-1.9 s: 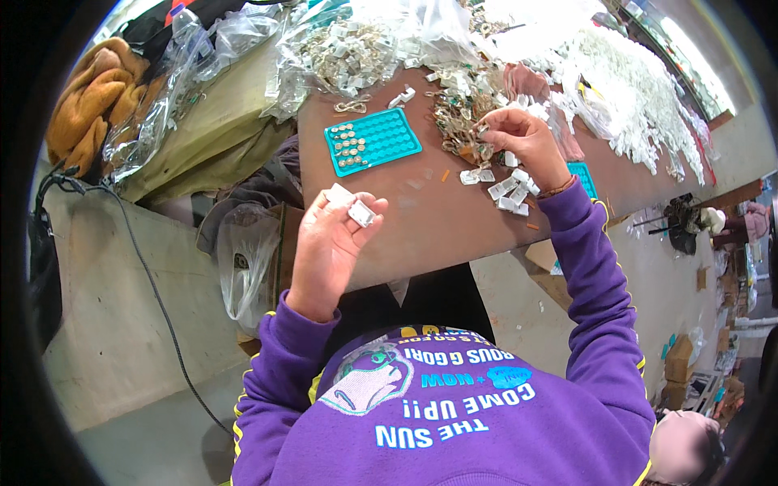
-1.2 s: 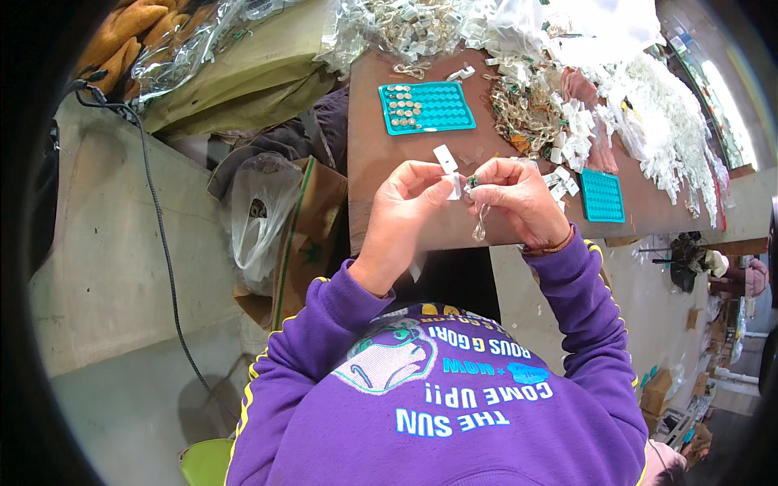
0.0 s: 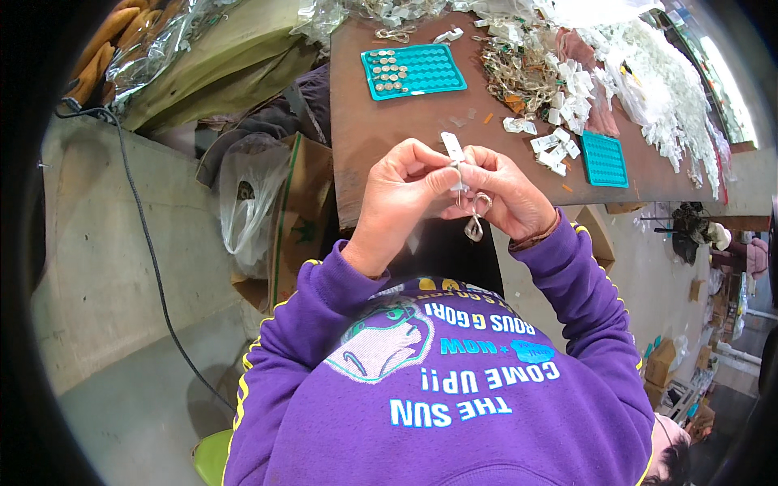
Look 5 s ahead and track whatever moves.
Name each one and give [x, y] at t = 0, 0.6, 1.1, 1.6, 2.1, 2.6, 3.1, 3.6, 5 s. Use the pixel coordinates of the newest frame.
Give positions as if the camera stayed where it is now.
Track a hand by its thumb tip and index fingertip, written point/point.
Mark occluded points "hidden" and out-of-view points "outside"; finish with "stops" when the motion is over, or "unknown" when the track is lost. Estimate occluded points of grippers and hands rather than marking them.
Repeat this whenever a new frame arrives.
white plastic hinged battery case: [458, 174] [439, 156] [441, 156] [441, 159] [444, 154] [441, 154] [444, 164] [442, 160] [397, 127]
coiled light wire with small green circuit board: [475, 219] [483, 188] [478, 191] [465, 200] [462, 173] [457, 176] [475, 198] [466, 200] [403, 173]
left hand: [453, 171]/[447, 166] [438, 153]/[423, 154] [438, 157]/[421, 156] [438, 154]/[425, 156] [450, 160]/[432, 157] [449, 162]/[430, 157] [439, 153]/[431, 159] [439, 152]/[424, 155] [382, 124]/[384, 122]
right hand: [462, 163]/[463, 171] [465, 186]/[482, 181] [505, 155]/[458, 164] [471, 215]/[462, 204] [465, 177]/[465, 176] [464, 181]/[465, 173] [465, 171]/[460, 179] [460, 177]/[451, 182] [410, 92]/[416, 87]

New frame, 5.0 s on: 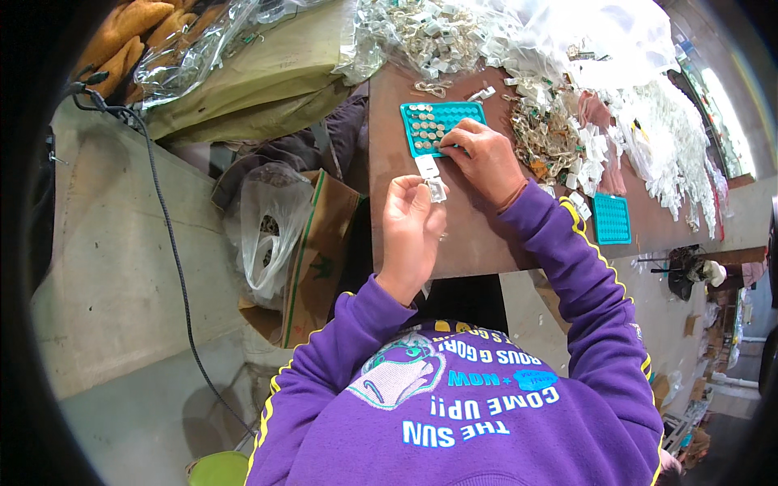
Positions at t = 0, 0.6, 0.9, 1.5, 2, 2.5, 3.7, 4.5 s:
white plastic hinged battery case: [435, 188] [426, 188] [404, 190] [358, 171] [417, 180] [436, 184] [448, 188] [442, 188]
coiled light wire with small green circuit board: [438, 233] [438, 225] [418, 229] [373, 210] [428, 218] [444, 221] [445, 229] [447, 229]
silver button battery: [440, 126] [440, 126] [440, 126] [440, 126] [440, 126] [436, 126] [447, 186] [443, 191]
left hand: [422, 185]/[423, 181] [409, 185]/[417, 180] [385, 187]/[396, 181] [337, 172]/[345, 164] [399, 180]/[405, 174] [422, 183]/[427, 179] [438, 187]/[439, 184] [426, 182]/[431, 181]
right hand: [444, 151]/[450, 145] [469, 163]/[462, 155] [449, 195]/[439, 183] [411, 179]/[402, 166] [446, 159]/[444, 154] [446, 124]/[441, 114] [462, 193]/[460, 184] [462, 192]/[448, 171]

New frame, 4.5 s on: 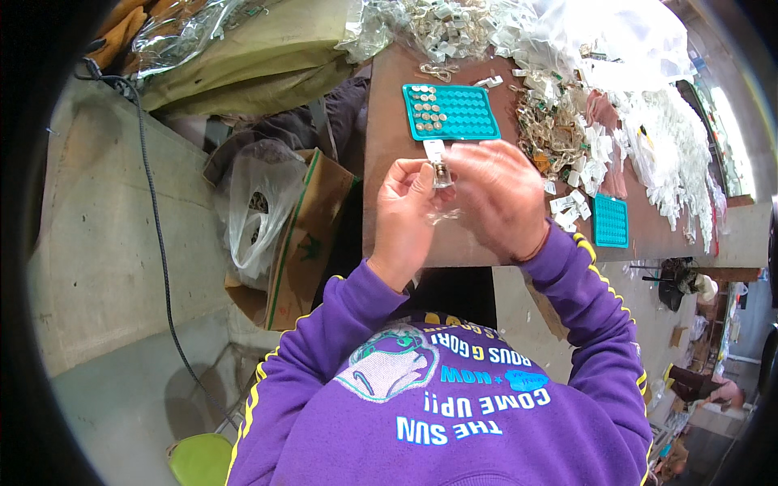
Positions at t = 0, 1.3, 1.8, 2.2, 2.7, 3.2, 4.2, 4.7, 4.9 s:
white plastic hinged battery case: [440, 173] [442, 169] [473, 201] [470, 208] [447, 174] [425, 166] [483, 190] stops
coiled light wire with small green circuit board: [442, 216] [439, 214] [456, 243] [456, 230] [439, 212] [420, 197] [473, 214] hidden hidden
silver button battery: [442, 117] [443, 170] [472, 198] hidden hidden hidden hidden hidden hidden
left hand: [424, 165]/[430, 165] [426, 169]/[431, 167] [455, 185]/[473, 181] [452, 192]/[476, 188] [428, 180]/[438, 164] [412, 170]/[413, 154] [469, 184]/[483, 174] stops
right hand: [461, 179]/[449, 155] [453, 197]/[449, 167] [477, 187]/[478, 165] [475, 222]/[478, 197] [481, 194]/[487, 163] [459, 216]/[462, 215] [501, 184]/[503, 180] [493, 194]/[499, 189] [497, 198]/[502, 191]

